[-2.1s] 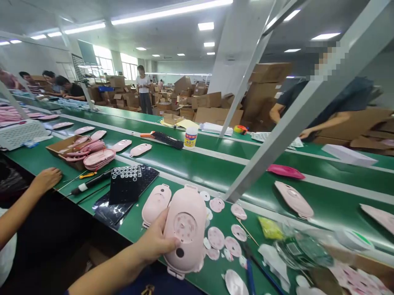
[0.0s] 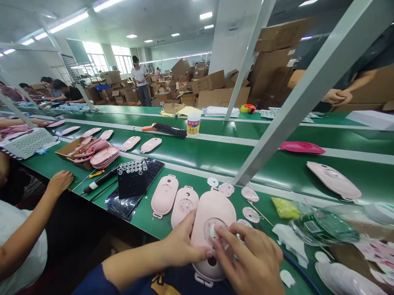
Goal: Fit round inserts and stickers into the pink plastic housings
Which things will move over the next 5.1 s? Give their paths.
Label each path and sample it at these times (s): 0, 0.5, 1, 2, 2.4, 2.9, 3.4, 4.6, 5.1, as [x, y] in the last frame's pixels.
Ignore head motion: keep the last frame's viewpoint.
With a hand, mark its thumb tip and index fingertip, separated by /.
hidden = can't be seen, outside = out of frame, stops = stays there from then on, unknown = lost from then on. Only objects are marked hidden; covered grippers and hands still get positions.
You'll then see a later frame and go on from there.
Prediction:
pink plastic housing: [212, 232] [214, 232] [213, 227] [212, 219] [214, 221] [216, 222] [221, 225] [192, 213] [185, 152]
small white character insert: [214, 233] [215, 232] [214, 233] [214, 230] [215, 232] [216, 235] [220, 233] [188, 228] [185, 152]
left hand: [216, 258]/[210, 211] [214, 260]/[207, 208] [214, 257]/[201, 205] [212, 250]/[202, 208] [210, 250]/[205, 210] [215, 240]/[206, 207] [222, 238]/[212, 206] [190, 229]/[184, 200] [190, 148]/[184, 145]
right hand: [220, 238]/[217, 228] [230, 248]/[241, 222] [227, 245]/[227, 208] [224, 233]/[223, 207] [224, 235]/[225, 210] [226, 242]/[230, 214] [230, 239]/[232, 214] outside/[235, 233] [250, 260]/[243, 246]

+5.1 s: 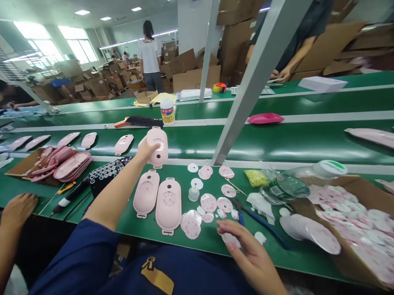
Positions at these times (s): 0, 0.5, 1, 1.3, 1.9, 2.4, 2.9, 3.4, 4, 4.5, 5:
pink plastic housing: [158, 146] [177, 142] [175, 138] stops
stack of pink patterned round stickers: [209, 202] [209, 202] [217, 201] [189, 184] [147, 180] [144, 178] [140, 178] [142, 175] [135, 166] [143, 172] [141, 175]
pink patterned round sticker: hidden hidden hidden hidden hidden [150, 155] [160, 141] [159, 139] [142, 130] stops
left hand: [162, 141]/[157, 138] [177, 139]/[172, 131] [152, 164]/[154, 148] [177, 185]/[186, 169] [146, 177]/[149, 171] [143, 173]/[148, 170] [137, 168]/[143, 169] [140, 166]/[145, 165] [134, 165]/[136, 159] [140, 168]/[142, 163] [137, 170]/[140, 167]
right hand: [227, 239]/[219, 228] [221, 210]/[216, 199] [222, 200]/[221, 200] [191, 184]/[198, 177] [150, 180]/[146, 180] [155, 152]/[155, 157] [164, 149]/[162, 143] [160, 148]/[157, 140] [139, 161]/[137, 163] [144, 140]/[147, 144] [146, 149]/[146, 145]

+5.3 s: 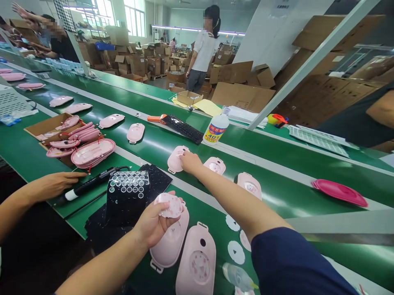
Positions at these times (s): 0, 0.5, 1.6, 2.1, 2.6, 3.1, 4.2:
stack of pink patterned round stickers: [168, 205] [164, 206] [165, 208] [160, 213] [158, 212] [161, 214] [137, 231]
pink patterned round sticker: [181, 156] [182, 155] [188, 159] [191, 160] [216, 166] stops
left hand: [171, 203]/[170, 192] [167, 204]/[167, 192] [167, 206]/[168, 194] [163, 210]/[164, 197] [159, 210]/[161, 198] [163, 213]/[165, 202] [143, 229]/[145, 215]
right hand: [180, 164]/[180, 158] [184, 161]/[185, 157] [192, 171]/[187, 162] [200, 169]/[190, 164] [206, 173]/[193, 165] [211, 173]/[201, 155] [185, 231]/[179, 228]

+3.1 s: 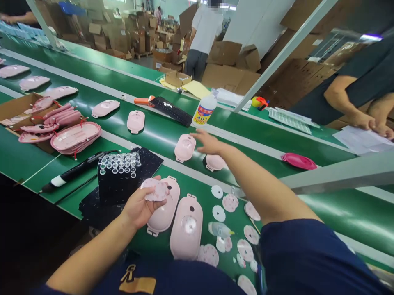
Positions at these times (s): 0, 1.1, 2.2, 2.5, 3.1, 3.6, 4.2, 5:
stack of pink patterned round stickers: [155, 189] [133, 205] [140, 208] [166, 238] outside [247, 292] outside outside
small pile of pink round stickers: [208, 256] [208, 256] [208, 256] [208, 256] [208, 256] [214, 263] [216, 270] outside
left hand: [156, 188]/[158, 179] [138, 203]/[138, 191] [148, 208]/[147, 197] [183, 248]/[182, 233] [220, 287]/[220, 260] [211, 270]/[219, 251] [218, 273]/[222, 268] [237, 293]/[229, 266]
right hand: [200, 151]/[190, 136] [177, 201]/[172, 200] [164, 242]/[161, 211] [168, 259]/[162, 235] outside/[290, 275] outside/[244, 271] outside/[247, 283] outside

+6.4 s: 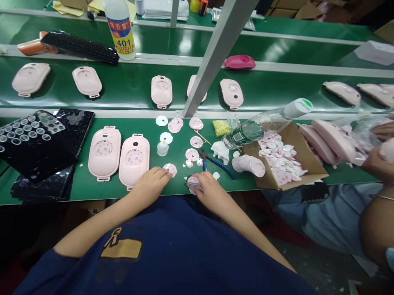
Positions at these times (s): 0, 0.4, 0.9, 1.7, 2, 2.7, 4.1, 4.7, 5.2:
stack of pink patterned round stickers: [194, 184] [178, 177] [171, 178] [171, 177] [178, 174] [176, 130] [181, 115] [181, 115] [194, 119]
small pile of pink round stickers: [194, 184] [178, 177] [171, 178] [171, 177] [178, 174] [176, 129] [181, 114] [181, 114] [194, 119]
white round sticker with hole: [162, 120] [162, 120] [162, 120] [162, 120] [162, 120] [161, 123] [155, 107] [151, 107] hidden
pink round sticker with hole: [175, 125] [175, 125] [175, 125] [175, 125] [175, 125] [173, 129] [181, 116] [181, 115] [194, 120]
left hand: [165, 180]/[172, 176] [162, 185]/[175, 182] [156, 187]/[168, 186] [153, 183]/[164, 178] [121, 151]/[128, 144] [163, 125]/[161, 118] [151, 110]/[154, 114] [156, 107]/[159, 87] [153, 108]/[155, 96]
right hand: [198, 188]/[191, 179] [180, 180]/[171, 166] [176, 178]/[168, 169] [175, 175]/[171, 174] [185, 175]/[176, 174] [171, 129]/[173, 123] [179, 112]/[176, 107] [182, 120]/[177, 111] [190, 118]/[193, 115]

